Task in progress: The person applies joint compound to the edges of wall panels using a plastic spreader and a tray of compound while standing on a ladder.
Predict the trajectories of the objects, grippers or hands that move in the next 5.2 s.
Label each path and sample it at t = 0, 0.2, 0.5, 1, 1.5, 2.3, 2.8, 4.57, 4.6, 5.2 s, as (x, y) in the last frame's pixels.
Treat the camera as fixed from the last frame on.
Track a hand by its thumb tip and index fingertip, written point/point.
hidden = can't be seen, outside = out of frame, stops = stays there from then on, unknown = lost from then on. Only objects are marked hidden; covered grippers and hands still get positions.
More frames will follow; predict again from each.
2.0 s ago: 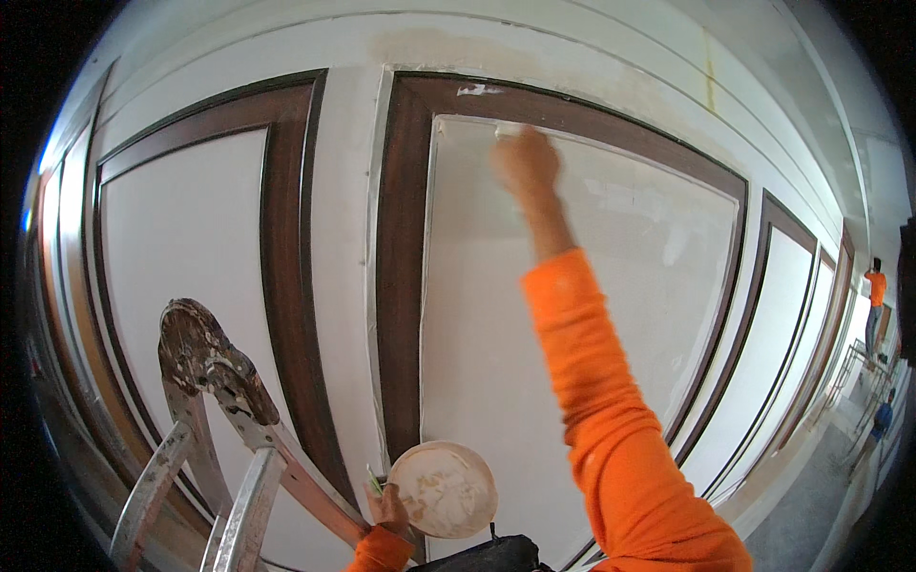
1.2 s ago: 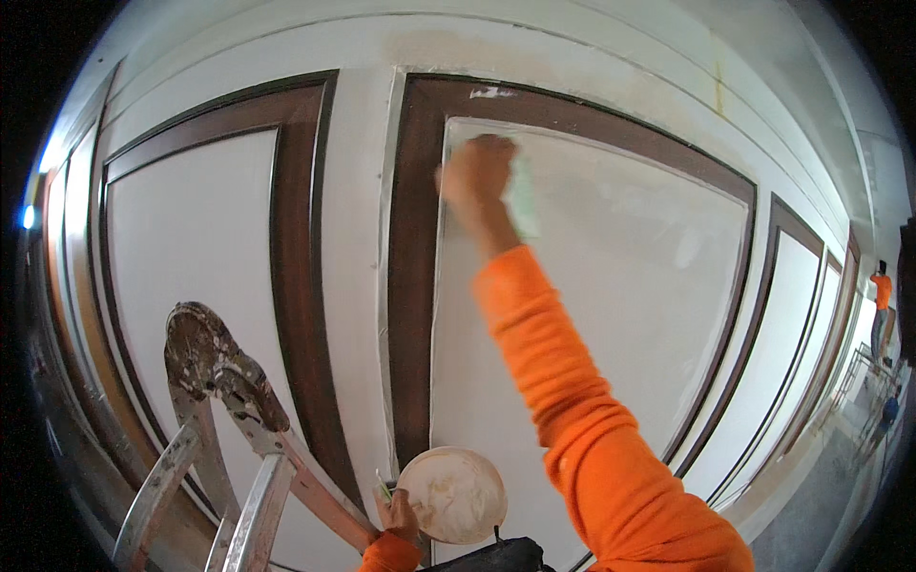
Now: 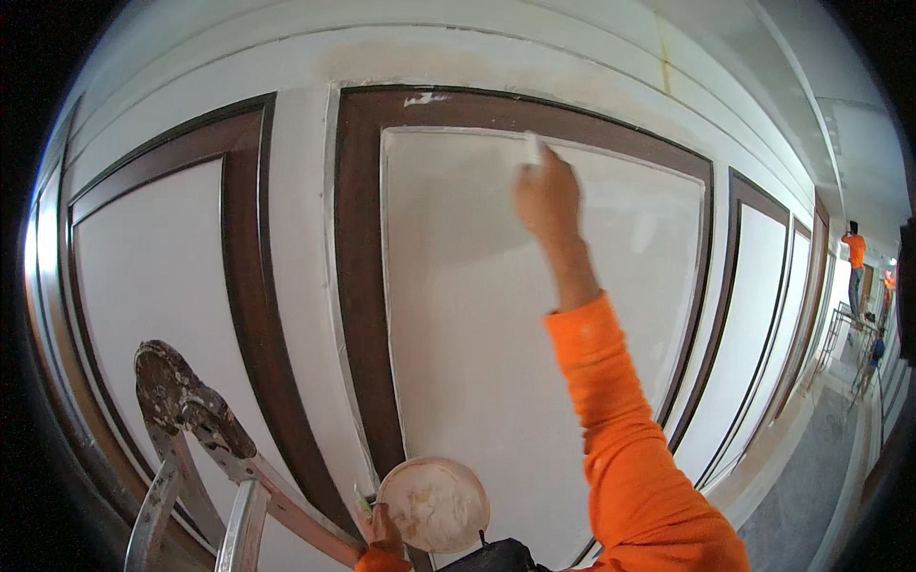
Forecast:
wide green plastic spreader: (534, 160) (629, 209) (568, 187) (487, 167) (452, 168) (437, 165) (410, 171) (457, 238) (453, 233) (477, 205)
left hand: (377, 505)/(360, 497) (379, 508)/(366, 499) (382, 505)/(368, 496) (388, 506)/(378, 500) (389, 507)/(381, 501) (389, 506)/(374, 497) (387, 504)/(368, 499) (388, 505)/(375, 497) stops
right hand: (523, 168)/(540, 146) (627, 178)/(637, 170) (550, 158)/(565, 148) (465, 195)/(452, 159) (427, 195)/(414, 163) (425, 161)/(454, 141) (395, 163)/(400, 143) (463, 203)/(457, 190) (463, 199)/(459, 186) (484, 188)/(487, 173)

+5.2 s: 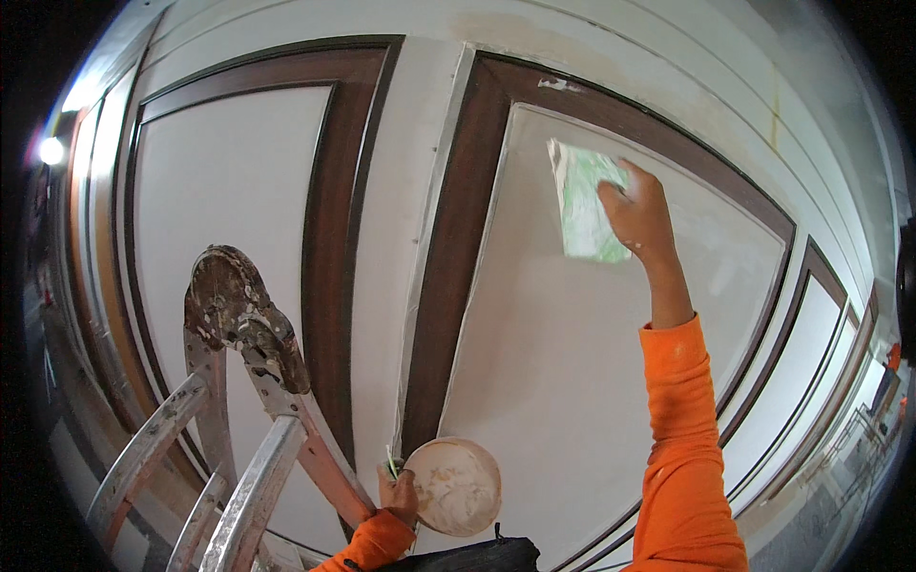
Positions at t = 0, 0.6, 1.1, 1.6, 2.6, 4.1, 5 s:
wide green plastic spreader: (591, 203) (545, 278) (521, 199) (544, 155) (534, 251) (541, 211) (477, 297)
spare green plastic spreader: (391, 463) (394, 462) (394, 460) (389, 460) (389, 464) (394, 467) (406, 478)
left hand: (406, 473)/(398, 464) (409, 473)/(402, 466) (407, 471)/(399, 462) (405, 472)/(398, 462) (407, 473)/(398, 463) (411, 477)/(403, 468) (428, 490)/(430, 487)
right hand: (603, 189)/(606, 175) (512, 292)/(507, 261) (471, 178)/(500, 156) (551, 170)/(548, 146) (533, 261)/(529, 245) (531, 225)/(520, 200) (446, 295)/(481, 264)

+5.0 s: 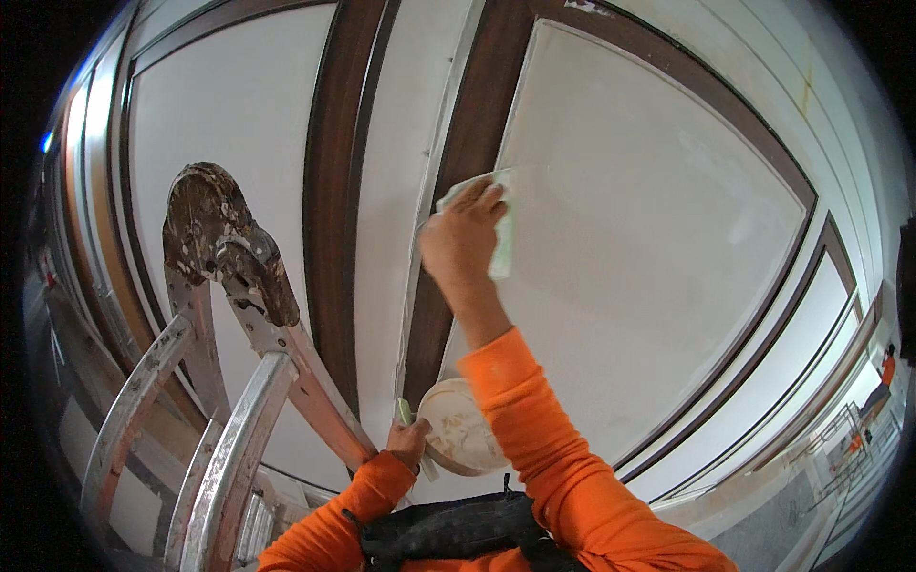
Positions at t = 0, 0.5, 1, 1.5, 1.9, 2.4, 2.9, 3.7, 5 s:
wide green plastic spreader: (487, 217) (563, 152) (531, 291) (546, 266) (578, 112) (517, 328) (545, 435) (490, 422) (518, 439)
round tray of joint compound: (462, 426) (463, 424) (459, 423) (462, 424) (456, 423) (457, 425) (446, 401) (447, 410) (448, 419)
spare green plastic spreader: (405, 413) (403, 408) (401, 407) (404, 407) (401, 406) (401, 412) (377, 400) stops
left hand: (427, 426)/(430, 423) (425, 423)/(423, 416) (425, 421)/(421, 413) (424, 420)/(418, 412) (422, 419)/(415, 410) (423, 420)/(420, 414) (393, 403)/(393, 400) stops
right hand: (453, 214)/(493, 183) (549, 179)/(547, 138) (503, 311)/(493, 280) (508, 293)/(502, 259) (560, 119)/(556, 90) (487, 352)/(481, 322) (551, 407)/(537, 404) (510, 426)/(500, 425) (505, 425)/(497, 423)

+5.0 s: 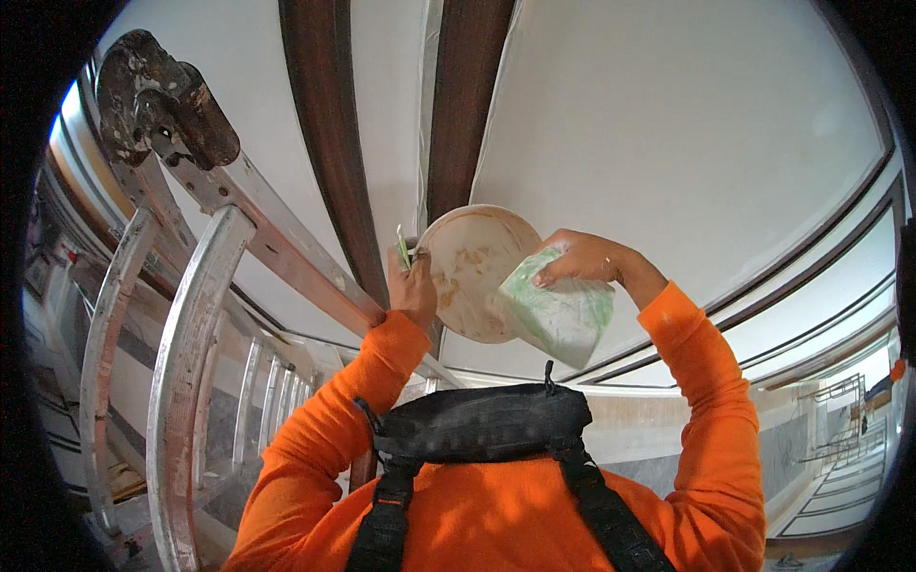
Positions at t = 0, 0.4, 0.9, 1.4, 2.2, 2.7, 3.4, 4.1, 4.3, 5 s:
wide green plastic spreader: (560, 305) (591, 316) (767, 26) (788, 1) outside (812, 25) hidden (821, 82) (832, 77) hidden
right hand: (545, 286)/(536, 282) (579, 284)/(579, 286) (768, 58)/(773, 35) unknown

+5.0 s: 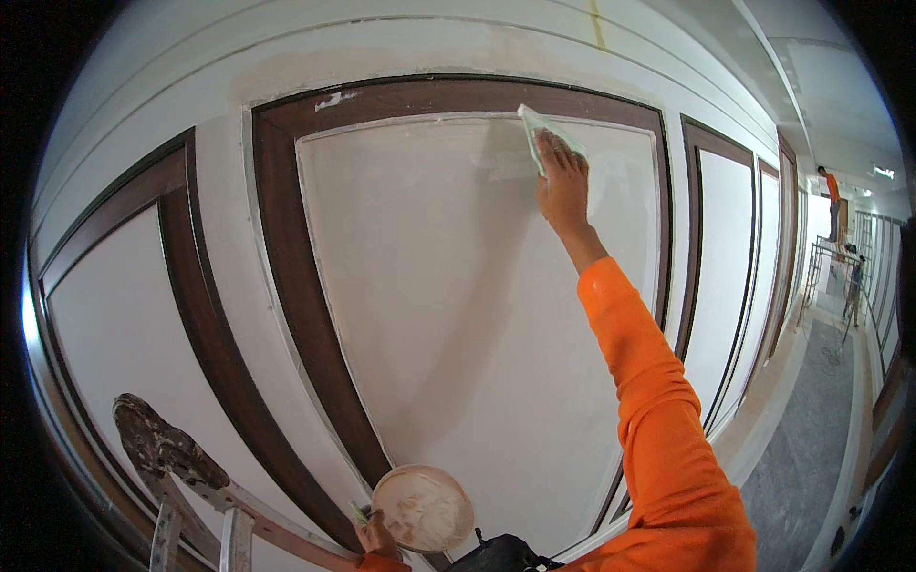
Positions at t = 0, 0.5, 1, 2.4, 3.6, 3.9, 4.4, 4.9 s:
wide green plastic spreader: (550, 143) (564, 175) hidden (448, 153) (394, 149) (361, 163) (405, 157) (508, 136)
right hand: (548, 169)/(540, 133) (564, 176)/(560, 152) (395, 148)/(404, 144) (444, 183)/(420, 154) (365, 159)/(381, 143) (365, 190)/(361, 144) (388, 189)/(368, 161) (485, 138)/(505, 125)

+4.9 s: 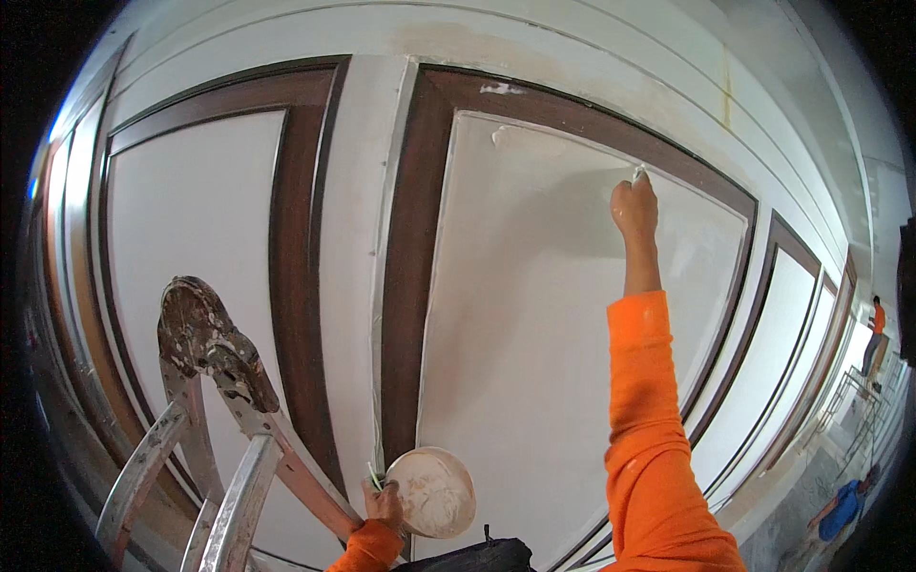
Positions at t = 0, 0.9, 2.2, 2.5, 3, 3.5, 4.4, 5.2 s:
wide green plastic spreader: (637, 186) (527, 159) hidden (614, 230) (718, 245) (570, 173) (500, 129) (521, 424)
round tray of joint compound: (429, 492) (429, 494) (426, 495) (421, 495) (421, 498) (427, 497) (428, 496) (431, 467)
left hand: (392, 484)/(382, 477) (392, 485)/(382, 480) (385, 486)/(374, 478) (377, 482)/(363, 477) (378, 486)/(365, 480) (388, 488)/(380, 482) (392, 487)/(381, 479) (383, 476)/(382, 470)
right hand: (618, 181)/(636, 175) (502, 184)/(494, 149) (506, 158)/(515, 154) (626, 207)/(630, 196) (727, 224)/(729, 225) (560, 163)/(574, 158) (510, 141)/(502, 124) (520, 391)/(507, 388)

